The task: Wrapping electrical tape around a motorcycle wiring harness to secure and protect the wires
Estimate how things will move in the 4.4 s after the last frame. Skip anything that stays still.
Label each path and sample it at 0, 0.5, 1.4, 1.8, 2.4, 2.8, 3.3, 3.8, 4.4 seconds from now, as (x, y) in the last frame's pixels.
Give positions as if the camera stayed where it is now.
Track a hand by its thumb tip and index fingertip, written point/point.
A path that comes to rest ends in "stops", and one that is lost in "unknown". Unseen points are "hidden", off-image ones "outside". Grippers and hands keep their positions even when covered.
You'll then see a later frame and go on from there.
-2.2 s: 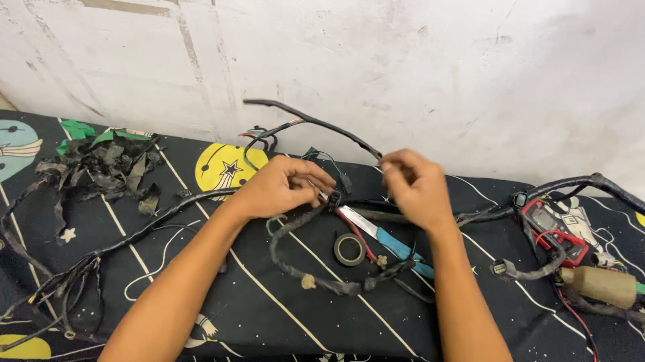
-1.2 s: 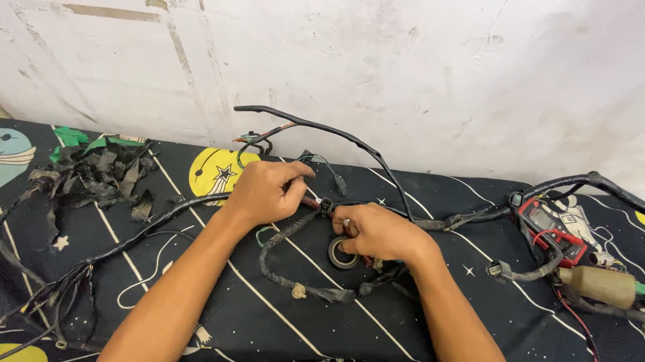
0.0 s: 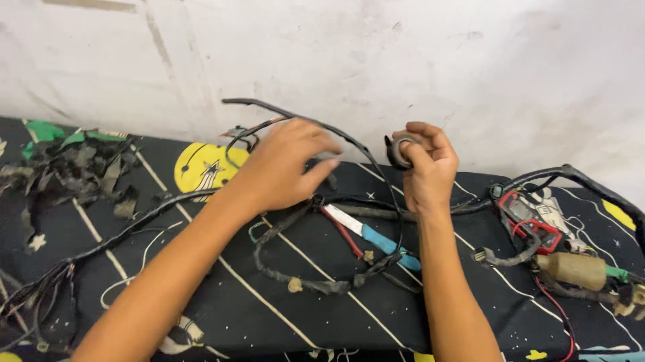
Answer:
black electrical tape roll: (402, 151) (388, 147) (378, 163) (412, 162) (414, 160) (427, 159) (434, 157) (441, 156) (329, 188)
black motorcycle wiring harness: (319, 202) (327, 206) (310, 191) (307, 204) stops
left hand: (335, 164)/(340, 151) (322, 150)/(320, 140) (306, 127)/(312, 104) (269, 123)/(271, 91) (265, 134)/(261, 120) (259, 129)/(270, 128) (248, 130)/(251, 120) (260, 133)/(263, 117) (255, 138)/(259, 117)
right hand: (404, 143)/(409, 123) (389, 140)/(388, 127) (376, 160)/(366, 151) (416, 149)/(399, 139) (418, 144)/(401, 138) (430, 148)/(415, 141) (440, 141)/(424, 137) (450, 140)/(432, 137) (334, 182)/(331, 173)

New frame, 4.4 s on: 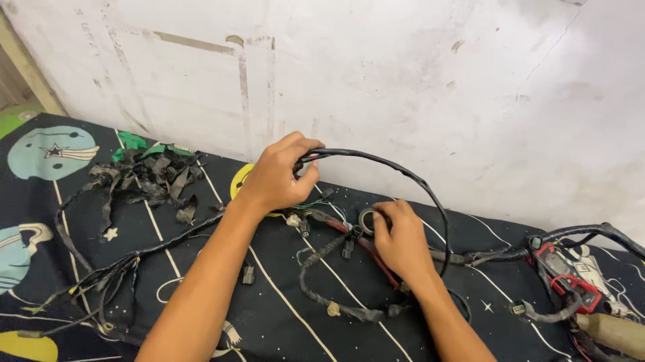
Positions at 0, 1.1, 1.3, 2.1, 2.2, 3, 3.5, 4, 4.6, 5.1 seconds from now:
black electrical tape roll: (372, 220) (362, 209) stops
left hand: (316, 166)/(323, 149) (347, 167)/(330, 189) (347, 167)/(345, 163) (344, 179)/(341, 159) (341, 163)/(342, 157) (322, 156)/(331, 137) (324, 149)/(325, 136) (335, 156)/(322, 136) (347, 169)/(335, 149) (354, 174)/(346, 153)
right hand: (377, 215)/(373, 207) (370, 163)/(361, 167) (364, 164)/(357, 167) (358, 173)/(356, 177) (355, 172)/(354, 177) (353, 177)/(365, 183) (357, 175)/(359, 170) (364, 171)/(359, 175) (361, 170)/(356, 163) (362, 164)/(357, 166)

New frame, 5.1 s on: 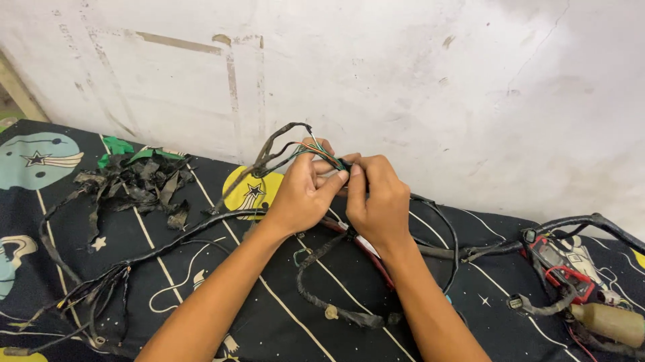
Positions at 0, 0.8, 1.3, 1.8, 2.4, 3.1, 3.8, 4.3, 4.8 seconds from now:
left hand: (348, 175)/(340, 153) (347, 173)/(340, 152) (344, 164)/(340, 154) (322, 148)/(319, 135) (318, 159)/(308, 140) (336, 173)/(349, 155) (325, 168)/(344, 144) (312, 155)/(317, 144) (338, 180)/(342, 174)
right hand: (356, 165)/(351, 167) (362, 166)/(357, 168) (352, 172)/(343, 156) (338, 173)/(339, 153) (352, 171)/(346, 164) (346, 173)/(342, 172) (367, 176)/(366, 166) (398, 203)/(400, 190) (392, 203)/(382, 192)

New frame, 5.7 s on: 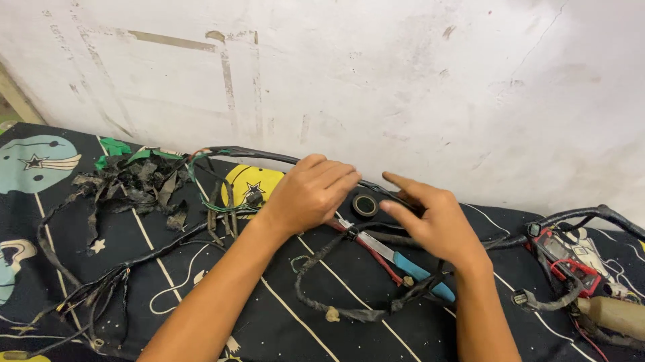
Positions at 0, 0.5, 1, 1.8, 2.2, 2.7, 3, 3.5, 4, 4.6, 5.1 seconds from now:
black electrical tape roll: (364, 205) (364, 205) (379, 199) (425, 175) (417, 187) (399, 199) (393, 201) (391, 202) (381, 199) (369, 222) (361, 220)
black motorcycle wiring harness: (351, 232) (355, 230) (354, 231) (353, 232) (352, 231) (352, 232) (362, 223) (366, 215) (373, 215) (370, 209) (369, 205)
left hand: (353, 186)/(359, 177) (346, 193)/(354, 186) (348, 197)/(347, 193) (349, 197)/(354, 188) (349, 191)/(356, 190) (351, 201)/(366, 198) (361, 217)/(366, 207) (369, 222)/(366, 209) (375, 222)/(363, 206) (361, 212)/(366, 203) (354, 201)/(361, 199)
right hand: (384, 204)/(383, 176) (387, 204)/(377, 197) (366, 214)/(375, 201) (442, 180)/(431, 185) (441, 194)/(417, 183) (396, 196)/(393, 201) (390, 200)/(390, 202) (384, 201)/(378, 204) (381, 198)/(372, 190) (383, 210)/(375, 198) (372, 217)/(366, 193)

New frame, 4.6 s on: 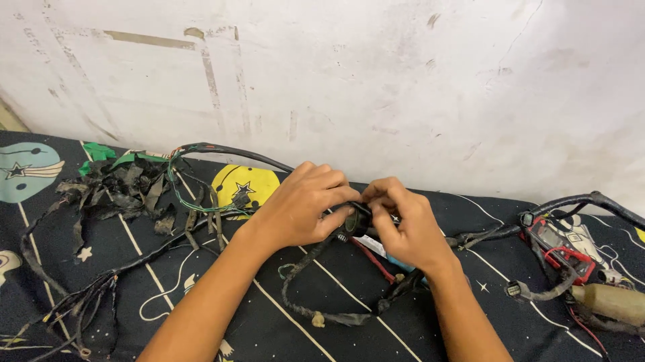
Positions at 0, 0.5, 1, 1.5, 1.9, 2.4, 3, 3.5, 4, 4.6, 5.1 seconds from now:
black electrical tape roll: (357, 220) (348, 217) (353, 223) (369, 215) (375, 209) (385, 197) (369, 201) (362, 191) (340, 209) (353, 211) (355, 221)
black motorcycle wiring harness: (359, 206) (357, 201) (354, 200) (355, 203) (355, 205) (362, 211) (369, 223) (364, 211) (361, 208) (365, 200) (367, 202)
left hand: (349, 209)/(354, 199) (341, 198)/(349, 196) (336, 198)/(359, 168) (354, 231)/(366, 177) (362, 230)/(367, 166) (360, 221)/(376, 175) (364, 225)/(368, 213) (358, 211)/(367, 192) (354, 226)/(346, 188) (347, 203)/(358, 190) (352, 197)/(356, 192)
right hand: (372, 207)/(363, 195) (362, 214)/(354, 189) (367, 204)/(359, 199) (362, 201)/(369, 194) (367, 201)/(366, 191) (368, 192)/(371, 202) (357, 210)/(363, 220) (386, 197)/(374, 175) (363, 208)/(358, 178) (363, 205)/(374, 206) (361, 206)/(371, 205)

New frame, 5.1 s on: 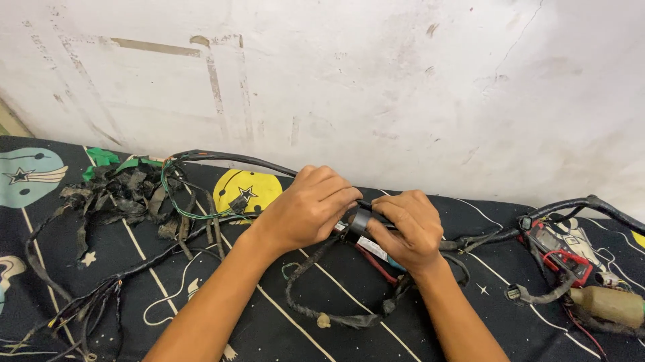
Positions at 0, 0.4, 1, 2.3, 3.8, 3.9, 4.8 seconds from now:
black electrical tape roll: (357, 225) (368, 229) (388, 203) (376, 198) (364, 236) (366, 237) (386, 216)
black motorcycle wiring harness: (368, 207) (381, 216) (368, 224) (376, 216) (368, 216) (369, 218) (384, 238)
left hand: (354, 202)/(358, 197) (357, 207)/(361, 203) (363, 215)/(363, 208) (363, 209)/(367, 203) (359, 214)/(358, 206) (360, 218)/(360, 208) (368, 237)/(374, 227)
right hand: (362, 211)/(372, 210) (367, 209)/(377, 218) (370, 197)/(381, 226) (395, 210)/(379, 189) (368, 220)/(375, 213) (371, 222)/(379, 216) (364, 209)/(382, 210)

